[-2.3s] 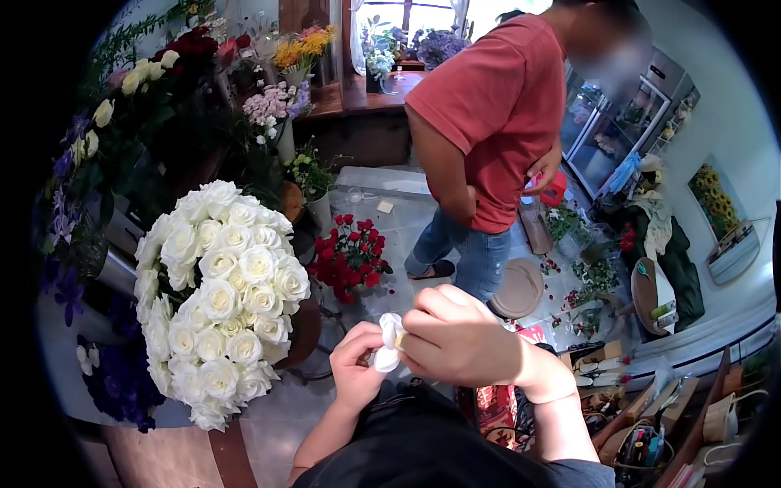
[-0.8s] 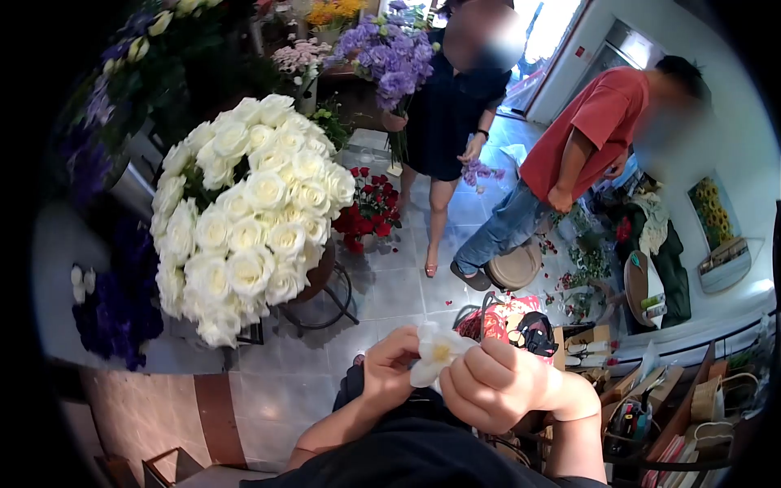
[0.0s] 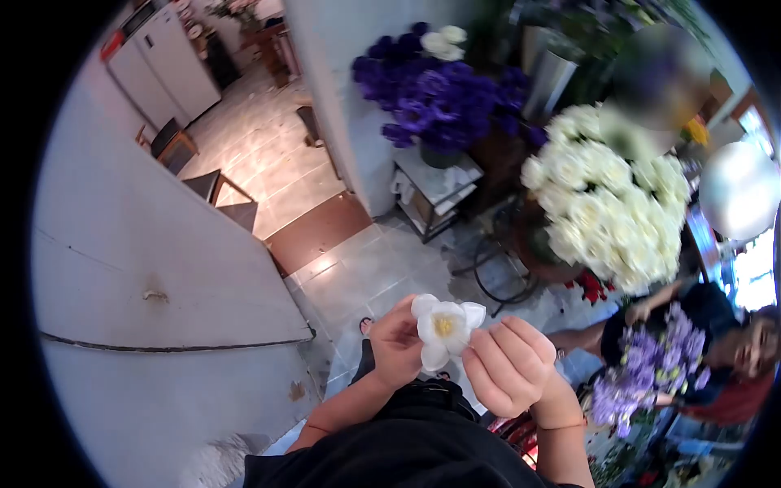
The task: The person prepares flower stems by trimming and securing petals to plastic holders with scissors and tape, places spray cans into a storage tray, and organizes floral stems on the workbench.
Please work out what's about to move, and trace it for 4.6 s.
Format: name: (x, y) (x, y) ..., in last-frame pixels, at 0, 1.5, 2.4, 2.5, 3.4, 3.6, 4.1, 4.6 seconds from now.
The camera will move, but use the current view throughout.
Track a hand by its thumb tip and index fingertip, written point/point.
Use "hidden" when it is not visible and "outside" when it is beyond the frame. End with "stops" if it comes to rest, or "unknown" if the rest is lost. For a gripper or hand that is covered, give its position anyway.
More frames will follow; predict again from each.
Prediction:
white tulip: (444, 329) (191, 64) (211, 24) (213, 23) (244, 1) outside outside outside
left hand: (444, 339)/(436, 313) (203, 79)/(201, 75) (217, 35)/(216, 34) (219, 33)/(217, 32) (246, 7)/(246, 6) (252, 1)/(251, 1) outside outside
right hand: (476, 360)/(474, 351) (197, 65)/(197, 62) (215, 25)/(213, 29) (217, 24)/(215, 28) outside outside outside outside

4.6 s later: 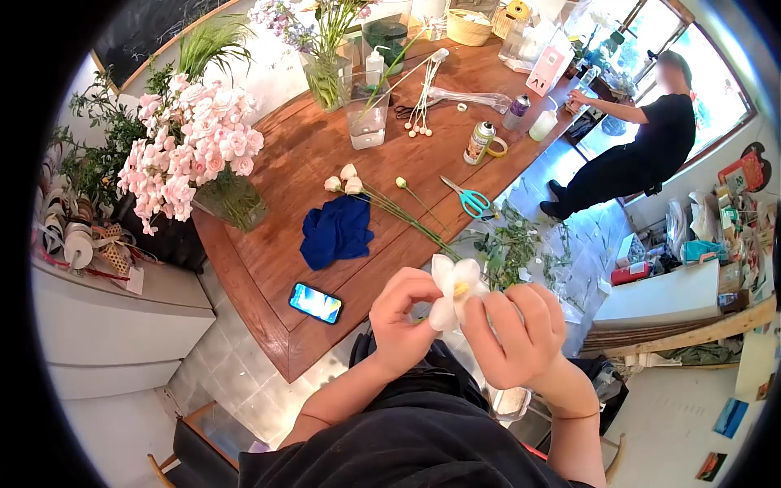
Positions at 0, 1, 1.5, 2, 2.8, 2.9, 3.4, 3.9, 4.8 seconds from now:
white tulip: (454, 293) (489, 77) (371, 76) (370, 86) stops
bunch of purple lisianthus: hidden (166, 172) (166, 172) (166, 172) (304, 41) (315, 30) outside (139, 29) outside
left hand: (454, 309)/(443, 293) (401, 215)/(393, 194) (396, 215)/(391, 205) (288, 286)/(254, 306) (286, 193)/(254, 166) (296, 177)/(275, 152) (315, 123)/(296, 98) (270, 188)/(247, 166) (336, 465)/(303, 474)
right hand: (478, 316)/(482, 302) (442, 89)/(443, 87) (358, 91)/(366, 91) (354, 135)/(352, 125) (261, 181)/(238, 152) (268, 158)/(256, 133) (287, 84)/(281, 57) (213, 206)/(172, 161) outside/(294, 485)

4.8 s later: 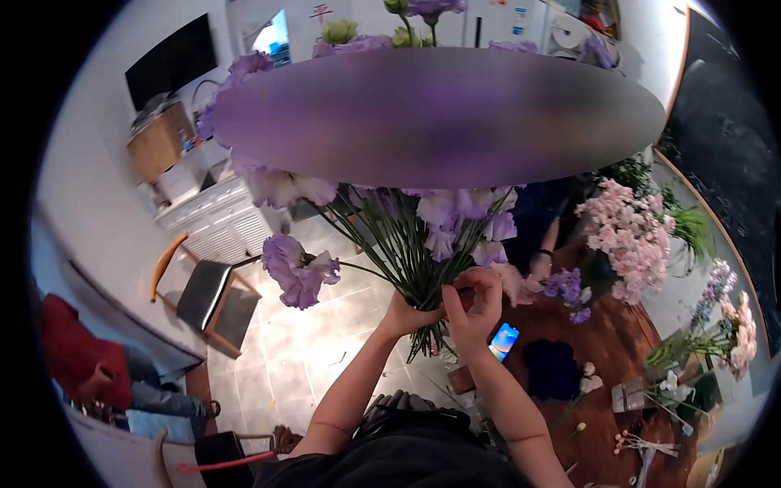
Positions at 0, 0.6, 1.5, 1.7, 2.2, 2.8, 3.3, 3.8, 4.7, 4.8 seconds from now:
bunch of purple lisianthus: (409, 189) (331, 218) (348, 216) (341, 218) (332, 222) (356, 221) (358, 230) (354, 228) (214, 270) (210, 270)
left hand: (445, 310)/(446, 283) (418, 335)/(412, 297) (430, 321)/(418, 290) (431, 324)/(417, 294) (418, 321)/(411, 304) (418, 316)/(408, 302) (409, 328)/(401, 313) (413, 326)/(405, 313) (266, 303)/(257, 299) (259, 297)/(251, 294)
right hand: (446, 289)/(467, 274) (406, 304)/(408, 303) (398, 288)/(409, 276) (402, 297)/(423, 272) (403, 307)/(417, 256) (394, 334)/(394, 315) (366, 346)/(350, 328) (357, 360)/(343, 340) (475, 402)/(471, 387) (473, 396)/(470, 379)

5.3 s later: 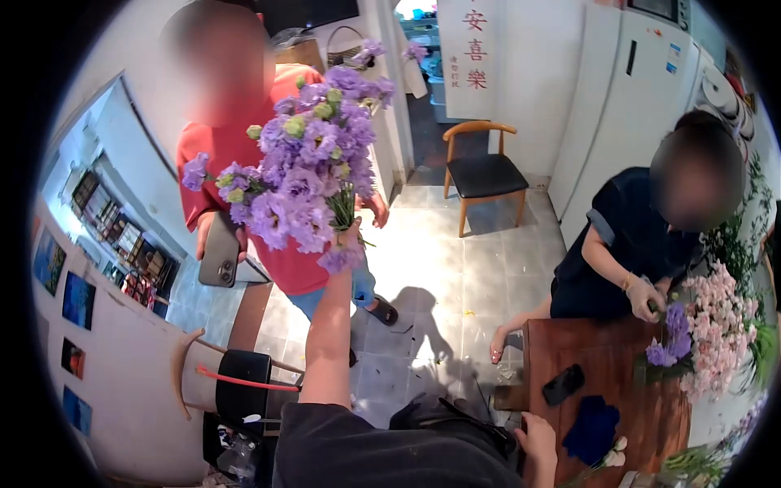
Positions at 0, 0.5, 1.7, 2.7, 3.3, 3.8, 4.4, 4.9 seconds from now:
bunch of purple lisianthus: (305, 165) (347, 146) hidden hidden hidden hidden hidden hidden
white lisianthus stem with several buds: (604, 461) (604, 461) (589, 487) outside outside stops
left hand: (353, 218)/(345, 216) (362, 202)/(370, 193) (489, 344)/(493, 341) (491, 395)/(493, 388) (491, 403)/(487, 403) (552, 441)/(551, 440) outside unknown
right hand: (517, 431)/(525, 415) (518, 434)/(527, 430) outside outside outside unknown

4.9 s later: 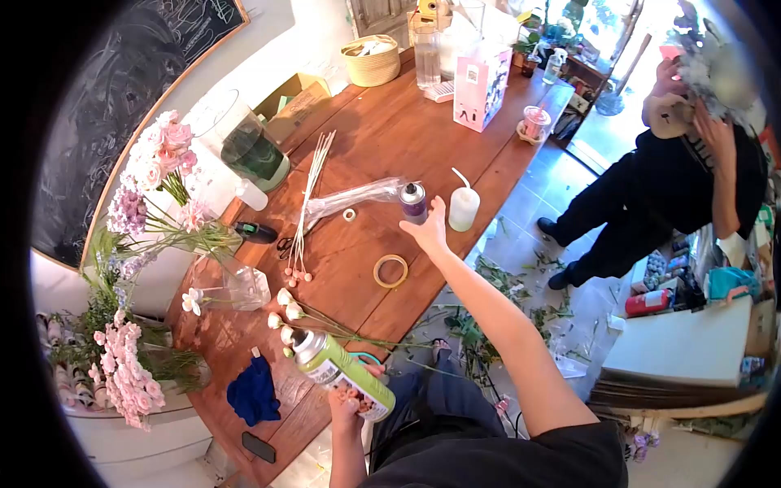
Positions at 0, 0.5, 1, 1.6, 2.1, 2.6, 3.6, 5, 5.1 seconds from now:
green-label spray can: (343, 375) (345, 387) (407, 384) (547, 377) (611, 382) (677, 361) (689, 216) (664, 223) (664, 223)
purple-label spray can: (414, 204) (422, 238) (552, 384) (628, 407) (641, 434) (677, 429) (706, 256) (680, 244) (680, 244)
left hand: (356, 399)/(358, 362) (369, 404)/(353, 373) (423, 417)/(423, 378) (553, 403)/(559, 378) (608, 407)/(624, 377) (675, 381)/(678, 365) (691, 226)/(688, 214) (661, 231)/(658, 224) (661, 230)/(659, 223)
right hand: (403, 225)/(437, 199) (420, 234)/(437, 210) (579, 402)/(576, 359) (637, 416)/(652, 395) (648, 440)/(663, 425) (683, 427)/(690, 426) (706, 254)/(711, 254) (664, 227)/(662, 223) (662, 225)/(663, 223)

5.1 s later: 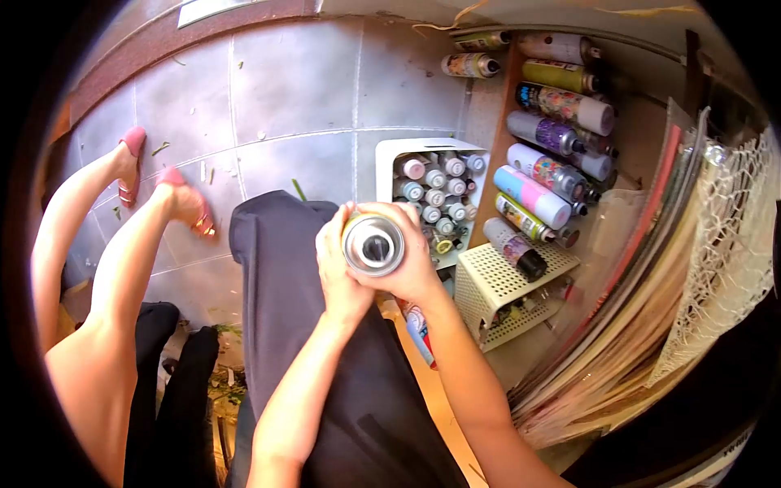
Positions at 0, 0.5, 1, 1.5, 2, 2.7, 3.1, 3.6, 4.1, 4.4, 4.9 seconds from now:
green-label spray can: (373, 245) (531, 152) (538, 155) hidden hidden hidden hidden hidden hidden hidden hidden
left hand: (377, 249)/(349, 210) (399, 262)/(391, 225) (370, 306)/(363, 282) (229, 458)/(220, 449) outside outside outside outside outside outside outside
right hand: (359, 265)/(376, 205) (531, 136)/(536, 155) (414, 215)/(422, 221) (350, 420)/(346, 411) (454, 447)/(442, 439) unknown

